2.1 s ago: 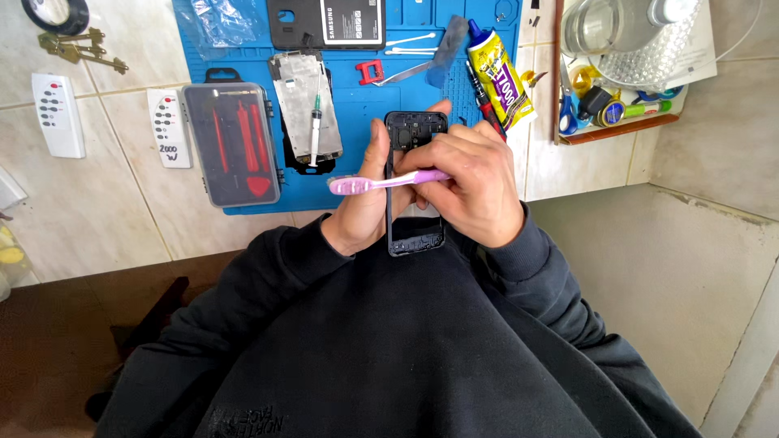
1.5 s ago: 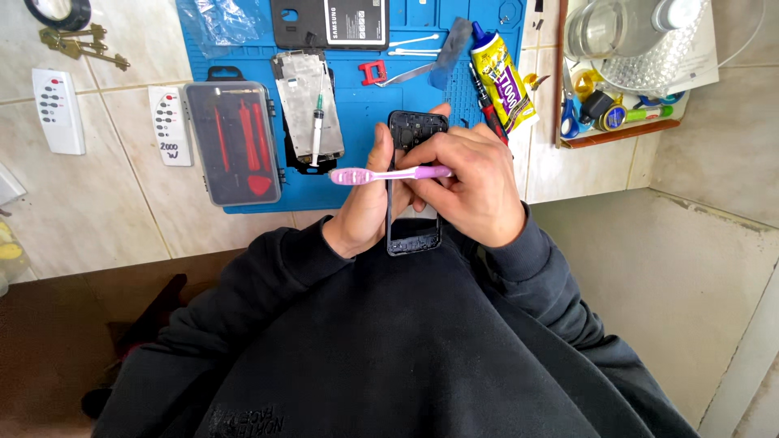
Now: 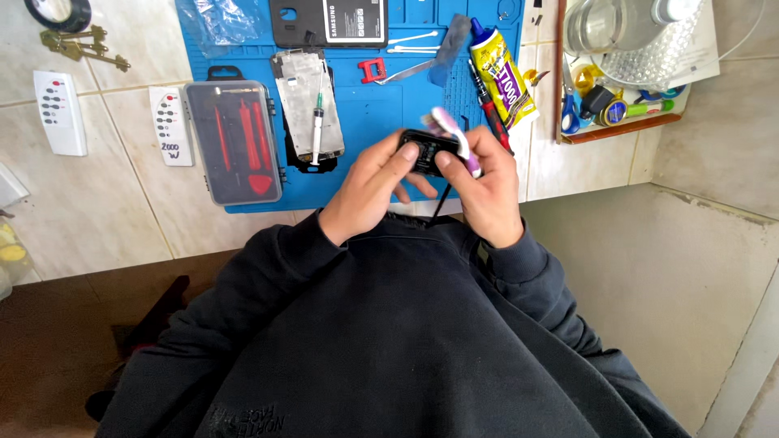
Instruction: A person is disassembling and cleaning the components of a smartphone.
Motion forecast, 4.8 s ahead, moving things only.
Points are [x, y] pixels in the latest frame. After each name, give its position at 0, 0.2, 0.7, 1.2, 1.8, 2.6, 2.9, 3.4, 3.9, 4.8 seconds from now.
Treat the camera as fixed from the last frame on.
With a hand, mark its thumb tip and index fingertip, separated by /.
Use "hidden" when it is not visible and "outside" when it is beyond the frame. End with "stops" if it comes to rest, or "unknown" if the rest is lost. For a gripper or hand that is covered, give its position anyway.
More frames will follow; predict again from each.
black phone mid-frame: [426, 168] [428, 170] [354, 162] [350, 158] [343, 156] [375, 171] [368, 162] [350, 145] [326, 136] [372, 167]
pink and white toothbrush: [463, 146] [489, 146] [433, 144] [417, 147] stops
white cotton swab: [411, 50] [411, 50] [411, 50] [404, 51] [402, 62] [353, 156] [347, 208] [359, 219] [366, 218] [336, 202]
left hand: [408, 145]/[434, 130] [417, 163]/[442, 137] [298, 110]/[385, 119] [303, 114]/[371, 84] [286, 111]/[370, 83] [319, 103]/[418, 122] [300, 102]/[399, 91] [275, 103]/[363, 40] [243, 122]/[335, 25] [303, 125]/[392, 71]
right hand: [442, 156]/[449, 156] [454, 148]/[456, 162] [442, 152]/[447, 154] [423, 53]/[426, 49] [421, 71]/[425, 67] [369, 160]/[372, 155] [363, 215]/[377, 211] [374, 211]/[377, 211] [381, 209]/[389, 214] [357, 197]/[373, 182]

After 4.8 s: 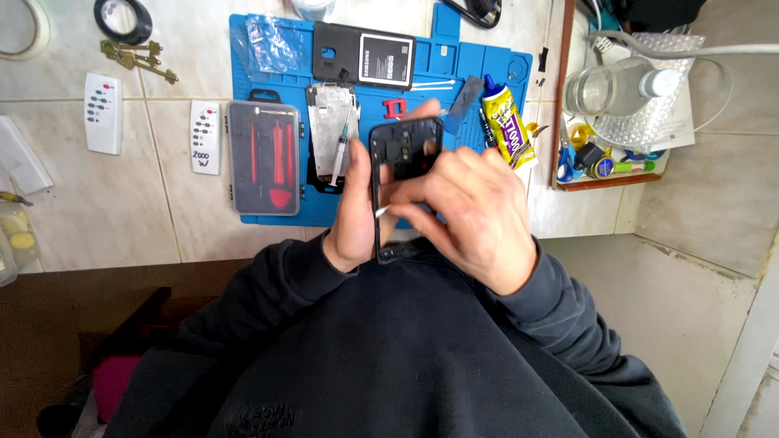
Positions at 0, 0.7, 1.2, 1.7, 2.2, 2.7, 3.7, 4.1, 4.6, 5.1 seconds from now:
black phone mid-frame: [405, 186] [418, 203] [418, 201] [417, 196] [414, 185] [397, 175] [381, 161] [380, 169] [371, 169] [398, 172]
white cotton swab: [394, 207] [429, 141] [452, 147] [456, 178] [467, 181] [428, 218] [416, 231] [408, 230] [407, 233] [427, 211]
left hand: [354, 143]/[429, 107] [381, 156]/[455, 170] [377, 159]/[437, 127] [376, 154]/[433, 117] [375, 148]/[425, 110] [361, 138]/[408, 102] [339, 163]/[396, 92] [335, 195]/[399, 105] [321, 212]/[386, 114] [340, 158]/[406, 84]
right hand: [393, 210]/[404, 200] [428, 140]/[437, 148] [445, 145]/[447, 145] [452, 174]/[458, 178] [455, 179]/[459, 178] [418, 212]/[430, 216] [410, 225]/[413, 223] [406, 225]/[408, 226] [405, 224]/[407, 225] [421, 213]/[424, 210]

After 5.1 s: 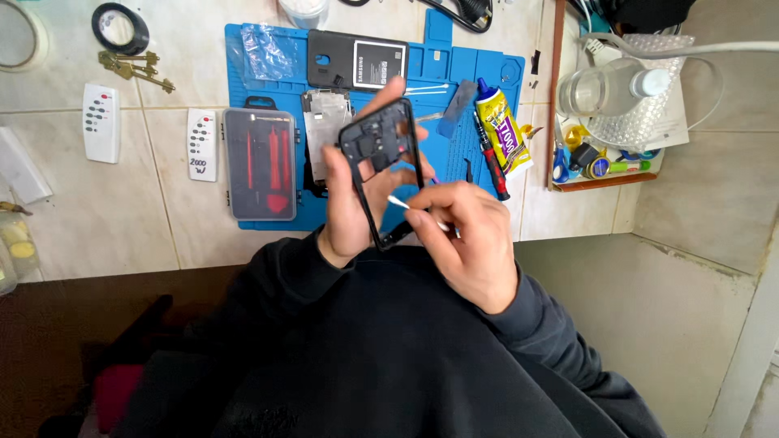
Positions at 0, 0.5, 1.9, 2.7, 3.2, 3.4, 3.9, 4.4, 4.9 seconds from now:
black phone mid-frame: [386, 174] [404, 185] [410, 193] [367, 166] [370, 176] [371, 183] [391, 191] [398, 201] [394, 204]
pink and white toothbrush: [435, 181] [435, 181] [435, 181] [435, 181] [433, 183] [454, 166] [453, 169] [469, 151] [458, 164]
white cotton swab: [417, 213] [390, 167] [443, 176] [473, 190] [460, 149] stops
left hand: [327, 162]/[392, 88] [369, 155]/[431, 114] [381, 148]/[427, 119] [312, 114]/[389, 93] [311, 123]/[382, 91] [326, 127]/[386, 100] [350, 129]/[411, 110] [359, 131]/[430, 131] [365, 144]/[427, 138]
right hand: [411, 215]/[414, 212] [401, 174]/[404, 172] [446, 175]/[451, 174] [449, 186]/[471, 203] [433, 194]/[444, 184] [450, 185]/[457, 179] [474, 172]/[467, 172] [481, 159]/[472, 159] [456, 166]/[479, 167]

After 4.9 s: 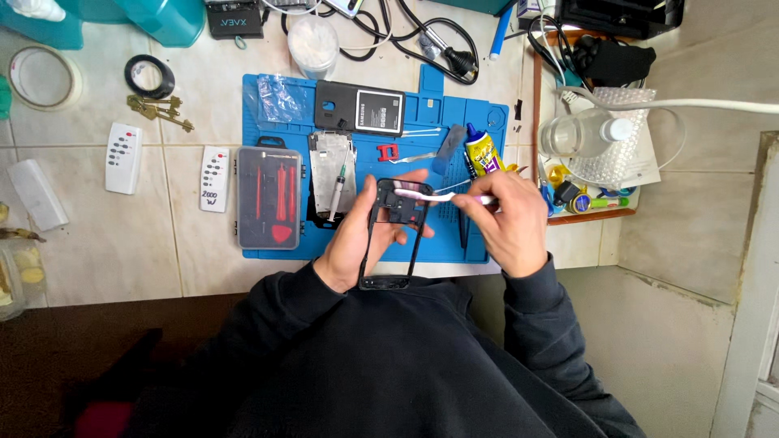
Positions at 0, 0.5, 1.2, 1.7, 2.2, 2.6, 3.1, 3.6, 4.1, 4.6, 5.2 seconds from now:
black phone mid-frame: [394, 234] [395, 233] [389, 201] [383, 193] [371, 177] [349, 166] [363, 173] [356, 173] [353, 174] [352, 173] [357, 177]
pink and white toothbrush: [453, 197] [442, 200] [407, 200] [405, 217] [403, 219] [412, 254] [418, 255] [427, 251] [439, 237] [445, 233] [442, 244]
left hand: [369, 179]/[424, 174] [371, 185]/[420, 174] [343, 153]/[406, 128] [327, 146]/[390, 118] [302, 136]/[363, 98] [278, 128]/[343, 86] [290, 131]/[358, 93] [274, 138]/[340, 89] [272, 144]/[336, 92] [273, 142]/[341, 91] [275, 145]/[342, 94]
right hand: [451, 200]/[472, 201] [445, 199]/[463, 203] [418, 225]/[408, 186] [416, 251]/[396, 212] [416, 252]/[394, 214] [431, 275]/[409, 247] [436, 273]/[422, 250] [442, 261]/[438, 239] [443, 258]/[439, 235] [443, 261]/[436, 240] [448, 258]/[446, 238]

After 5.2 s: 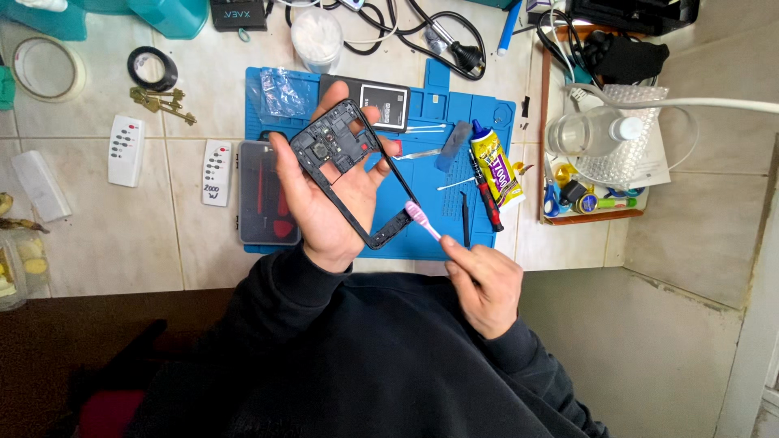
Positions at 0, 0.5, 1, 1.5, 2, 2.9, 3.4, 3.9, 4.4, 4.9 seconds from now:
black phone mid-frame: [357, 174] [363, 182] [379, 189] [388, 205] [396, 213] [357, 168] [355, 169] [357, 171] [355, 172] [370, 180]
pink and white toothbrush: [443, 242] [429, 219] [435, 207] [447, 188] [429, 199] [413, 260] [448, 237] [425, 258] [434, 245] [431, 223]
left hand: [273, 141]/[342, 90] [292, 145]/[354, 104] [315, 151]/[374, 115] [339, 143]/[401, 131] [355, 149]/[415, 141] [291, 118]/[359, 88] [292, 119]/[363, 88] [286, 136]/[357, 92] [284, 141]/[354, 96] [304, 144]/[370, 102]
right hand: [450, 257]/[447, 236] [439, 233]/[433, 214] [443, 219]/[439, 199] [458, 202]/[450, 179] [431, 217]/[421, 198] [430, 269]/[414, 255] [457, 256]/[447, 235] [438, 276]/[427, 256] [444, 259]/[440, 239] [432, 243]/[440, 230]

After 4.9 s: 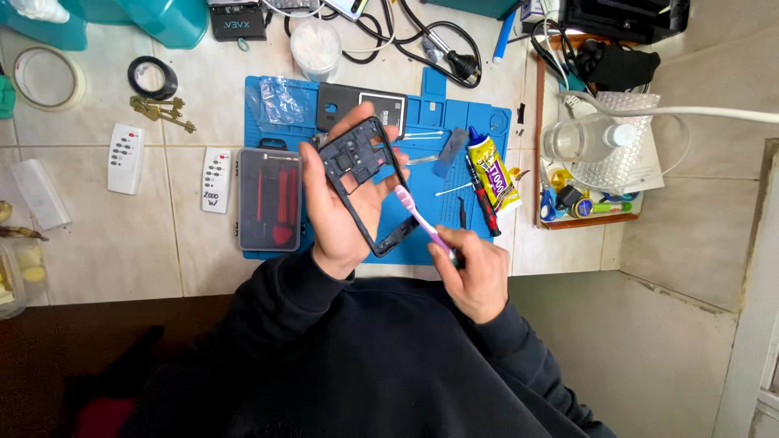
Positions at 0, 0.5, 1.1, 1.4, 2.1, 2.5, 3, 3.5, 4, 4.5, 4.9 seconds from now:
black phone mid-frame: [370, 187] [390, 195] [393, 205] [392, 204] [403, 217] [392, 206] [370, 180] [364, 174] [365, 181] stops
pink and white toothbrush: [430, 229] [442, 229] [443, 217] [442, 224] [443, 205] [410, 242] [413, 267] [448, 246] [440, 254] [417, 271] [418, 277]
left hand: [305, 152]/[370, 111] [332, 156]/[392, 125] [339, 161]/[396, 134] [332, 158]/[395, 132] [358, 162]/[414, 144] [340, 155]/[403, 137] [307, 139]/[371, 110] [295, 140]/[362, 101] [292, 150]/[358, 107] stops
right hand: [431, 248]/[439, 236] [443, 242]/[452, 231] [454, 232]/[454, 220] [461, 232]/[453, 222] [466, 214]/[455, 203] [433, 250]/[419, 240] [432, 280]/[410, 256] [466, 262]/[449, 240] [463, 263]/[448, 242] [436, 278]/[420, 269] [439, 280]/[425, 266]

